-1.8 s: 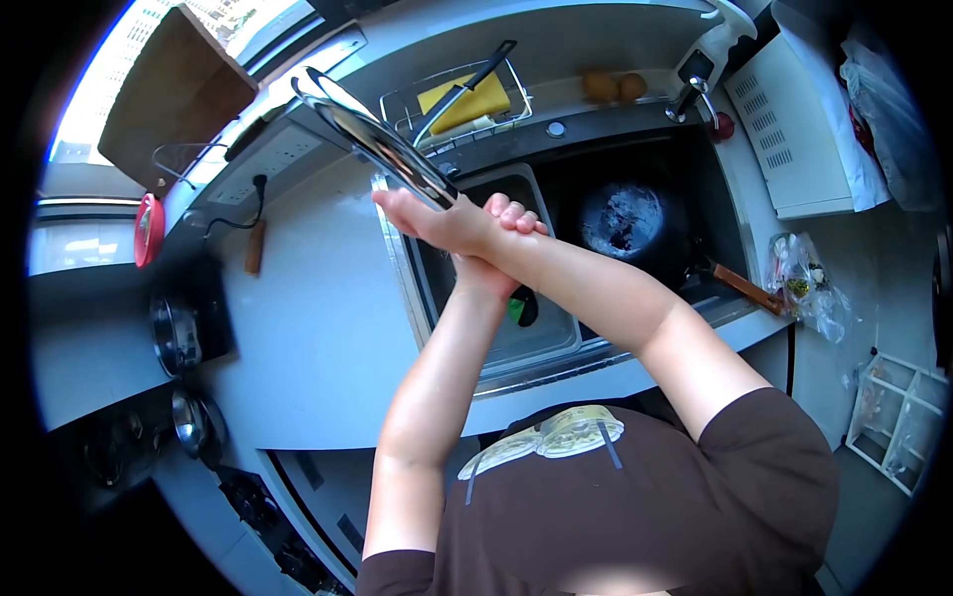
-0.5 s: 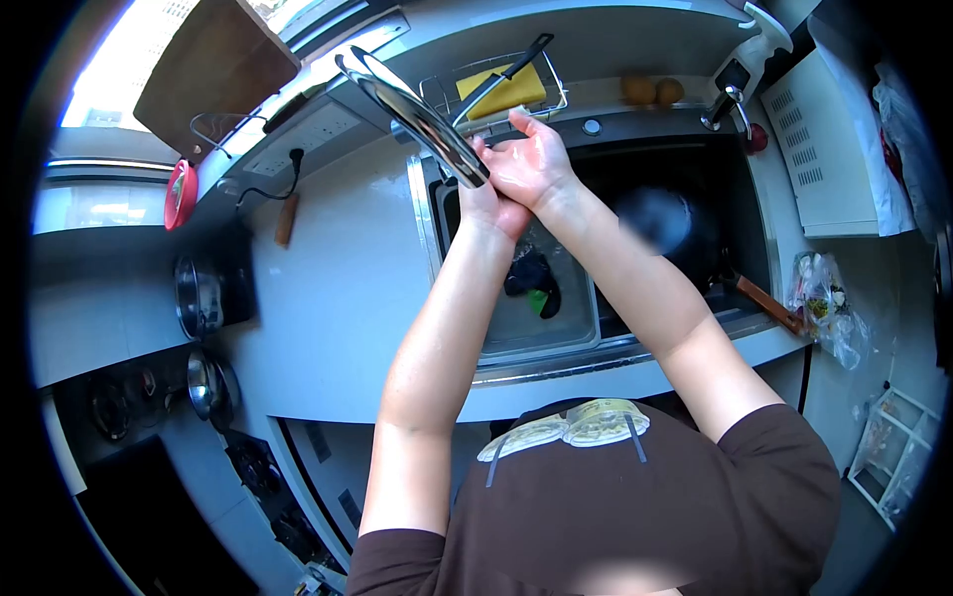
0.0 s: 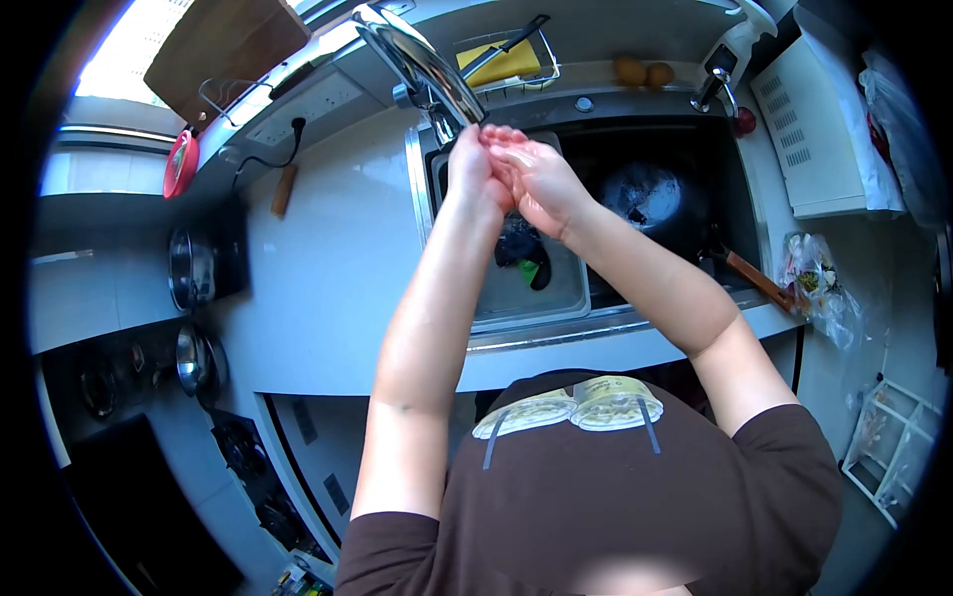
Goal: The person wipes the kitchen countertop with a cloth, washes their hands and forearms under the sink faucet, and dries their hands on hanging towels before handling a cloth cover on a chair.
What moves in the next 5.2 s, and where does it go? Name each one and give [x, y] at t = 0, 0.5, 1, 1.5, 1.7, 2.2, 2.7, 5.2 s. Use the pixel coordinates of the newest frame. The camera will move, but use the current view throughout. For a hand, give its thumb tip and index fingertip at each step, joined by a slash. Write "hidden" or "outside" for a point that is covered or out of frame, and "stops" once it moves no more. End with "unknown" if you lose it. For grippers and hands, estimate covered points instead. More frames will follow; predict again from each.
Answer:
left hand: [473, 119]/[491, 127] [482, 134]/[494, 148] [517, 250]/[510, 232] [515, 241]/[528, 230] [518, 216]/[522, 215] [496, 205]/[504, 203] [649, 353]/[715, 293] [317, 369]/[352, 351]
right hand: [498, 138]/[485, 132] [488, 192]/[478, 162] [445, 465]/[368, 406] [521, 258]/[492, 214] [523, 235]/[491, 190] [495, 227]/[457, 176] [481, 279]/[468, 266] [459, 291]/[452, 269]

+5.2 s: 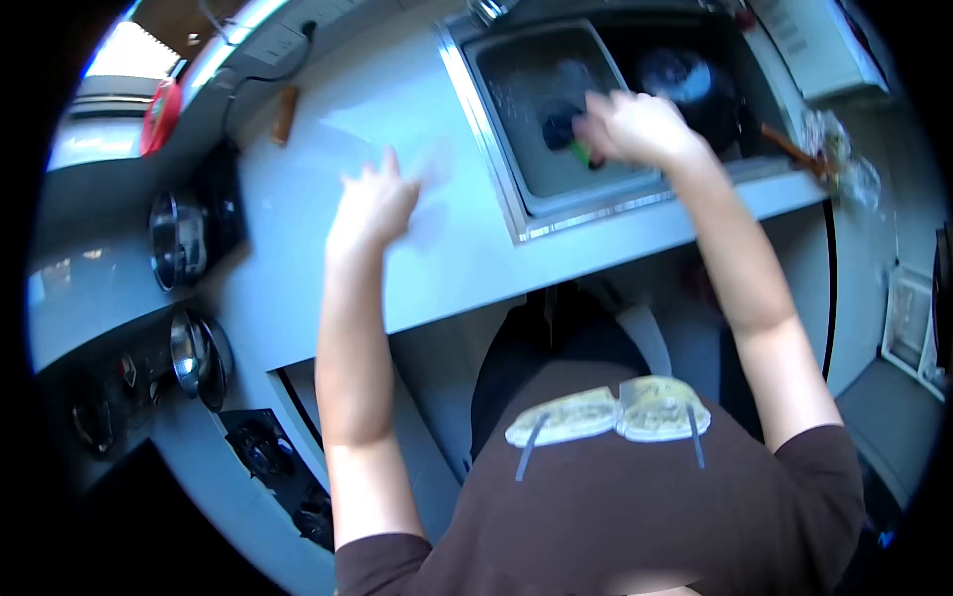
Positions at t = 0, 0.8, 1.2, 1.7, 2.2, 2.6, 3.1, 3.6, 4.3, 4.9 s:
purple and dark gray hand towel: hidden [854, 510] [854, 510] [854, 510] [854, 510] [854, 510] [815, 579] [826, 562] [840, 542] [814, 570]
left hand: [397, 216]/[450, 186] [380, 374]/[405, 346] [496, 554]/[477, 545] outside [793, 537]/[796, 531] [850, 496]/[857, 483] [835, 578]/[847, 558] [843, 552]/[848, 547] [838, 540]/[859, 537] unknown
right hand: [606, 76]/[566, 82] [559, 393]/[545, 393] [579, 549]/[570, 540] outside [706, 593]/[703, 588] [770, 572]/[768, 568] unknown

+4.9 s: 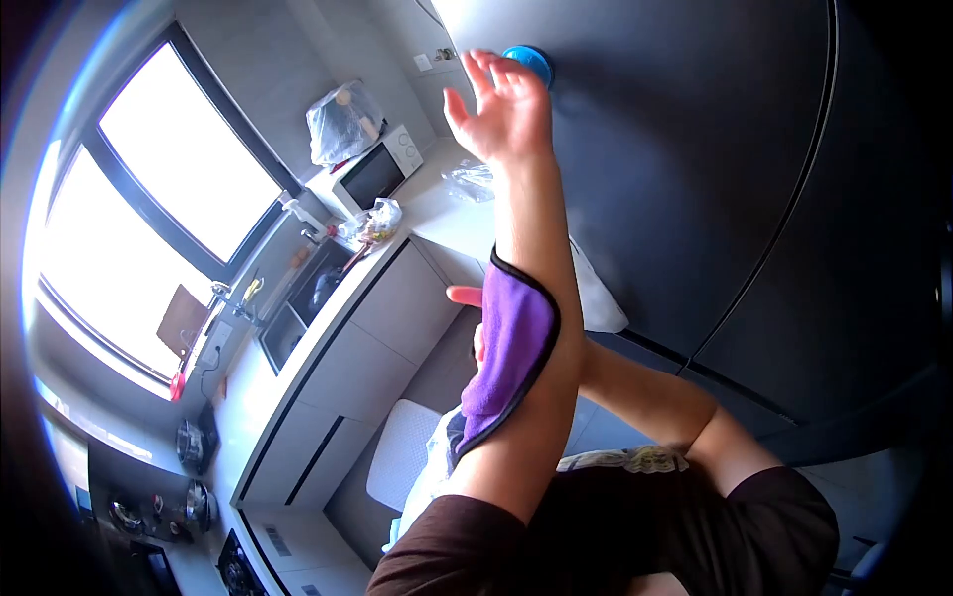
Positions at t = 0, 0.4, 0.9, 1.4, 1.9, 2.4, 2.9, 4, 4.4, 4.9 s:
purple and dark gray hand towel: [509, 343] [478, 275] [467, 257] [515, 235] [545, 279] [616, 263] [568, 247] [541, 228] stops
white chair with light blue cloth cover: [417, 459] [417, 459] [417, 459] [417, 459] [417, 459] [417, 459] [417, 459] [423, 485] [435, 479] [444, 480]
left hand: [441, 87]/[461, 53] [493, 213]/[539, 179] [451, 142]/[447, 137] [473, 173]/[473, 163] [488, 297]/[488, 281] [646, 278]/[633, 236] [546, 279]/[570, 264] [427, 537]/[399, 534] [400, 531]/[403, 541] [415, 540]/[416, 540]
right hand: [516, 289]/[465, 290] [571, 210]/[530, 205] [423, 290]/[431, 269] [521, 216]/[476, 226] [550, 312]/[536, 308] outside [611, 312]/[562, 289] [457, 511]/[442, 498] [429, 439]/[448, 439] [450, 436]/[458, 437]

